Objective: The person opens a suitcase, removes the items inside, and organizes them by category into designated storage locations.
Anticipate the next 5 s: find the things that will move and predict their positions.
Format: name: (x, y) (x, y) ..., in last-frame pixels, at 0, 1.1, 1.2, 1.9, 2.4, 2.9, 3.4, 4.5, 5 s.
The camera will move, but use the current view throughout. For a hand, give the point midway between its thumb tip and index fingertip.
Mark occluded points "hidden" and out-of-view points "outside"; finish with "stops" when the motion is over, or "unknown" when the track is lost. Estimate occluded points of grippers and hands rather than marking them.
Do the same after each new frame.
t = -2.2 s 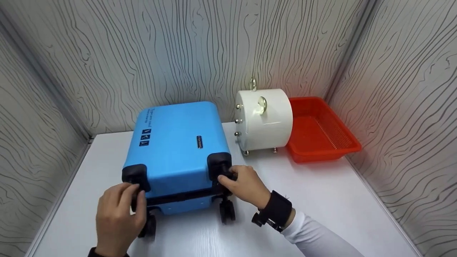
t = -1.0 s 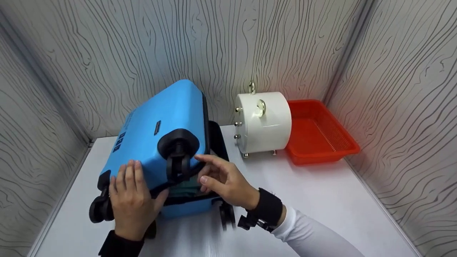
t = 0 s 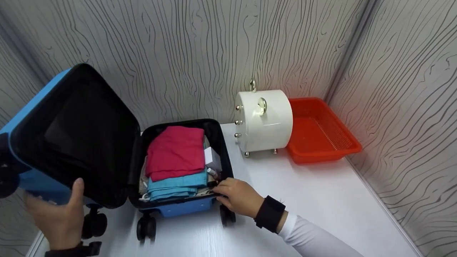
blue hard-shell suitcase: (129, 157) (136, 176) stops
orange plastic basket: (318, 131) (318, 131) (318, 131) (318, 131) (318, 131) (318, 131) (318, 130) (334, 157) (335, 157)
left hand: (60, 184) (69, 224) (68, 224) (75, 224) (173, 204) (185, 208) stops
right hand: (221, 201) (227, 200) (228, 200) (229, 200) (260, 167) (303, 151) (299, 160) (315, 189) (300, 159)

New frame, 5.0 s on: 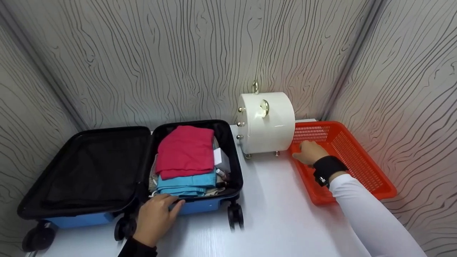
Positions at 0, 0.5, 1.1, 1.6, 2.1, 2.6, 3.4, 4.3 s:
orange plastic basket: (337, 161) (341, 165) (344, 193) (316, 202) (296, 202) (289, 201) stops
left hand: (187, 207) (188, 207) (188, 207) (187, 207) (187, 207) (187, 207) (188, 208) (180, 170)
right hand: (302, 161) (307, 169) (306, 195) (279, 204) (258, 199) (251, 196) (251, 197) (245, 168)

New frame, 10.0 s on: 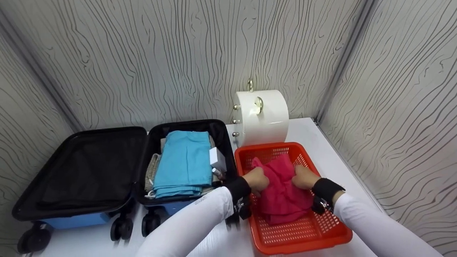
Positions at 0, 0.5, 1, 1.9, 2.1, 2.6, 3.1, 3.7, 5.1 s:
folded pink garment: (281, 189) (281, 191) (274, 181) stops
folded light blue garment: (184, 163) (184, 163) (184, 163) (184, 163) (172, 156) (172, 157) (172, 156) (169, 156) (177, 156)

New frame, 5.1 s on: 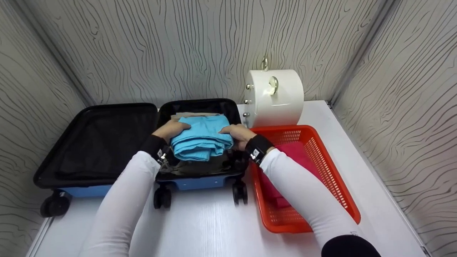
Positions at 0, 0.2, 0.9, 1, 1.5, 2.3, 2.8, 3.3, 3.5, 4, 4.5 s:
folded light blue garment: (202, 137) (201, 140) (205, 131) (208, 130) (222, 139) (260, 157) (290, 169) (298, 178) (295, 180) (294, 180) (294, 176)
left hand: (191, 129) (191, 131) (196, 125) (197, 124) (207, 132) (234, 137) (262, 145) (277, 159) (276, 163) unknown
right hand: (226, 139) (224, 140) (224, 126) (227, 125) (241, 133) (279, 150) (304, 160) (317, 175) (314, 177) (311, 171) (296, 171)

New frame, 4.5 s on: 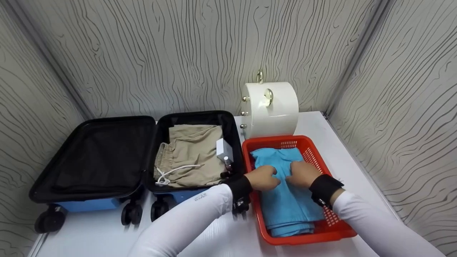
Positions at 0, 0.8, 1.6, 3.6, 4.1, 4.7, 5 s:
beige drawstring shorts: (190, 155) (190, 155) (190, 155) (197, 153) (193, 154) (191, 145) (193, 139)
left hand: (282, 186) (197, 149) (185, 158) unknown
right hand: (294, 181) (234, 152) (214, 166) (217, 161) (209, 167) (208, 137) (207, 125)

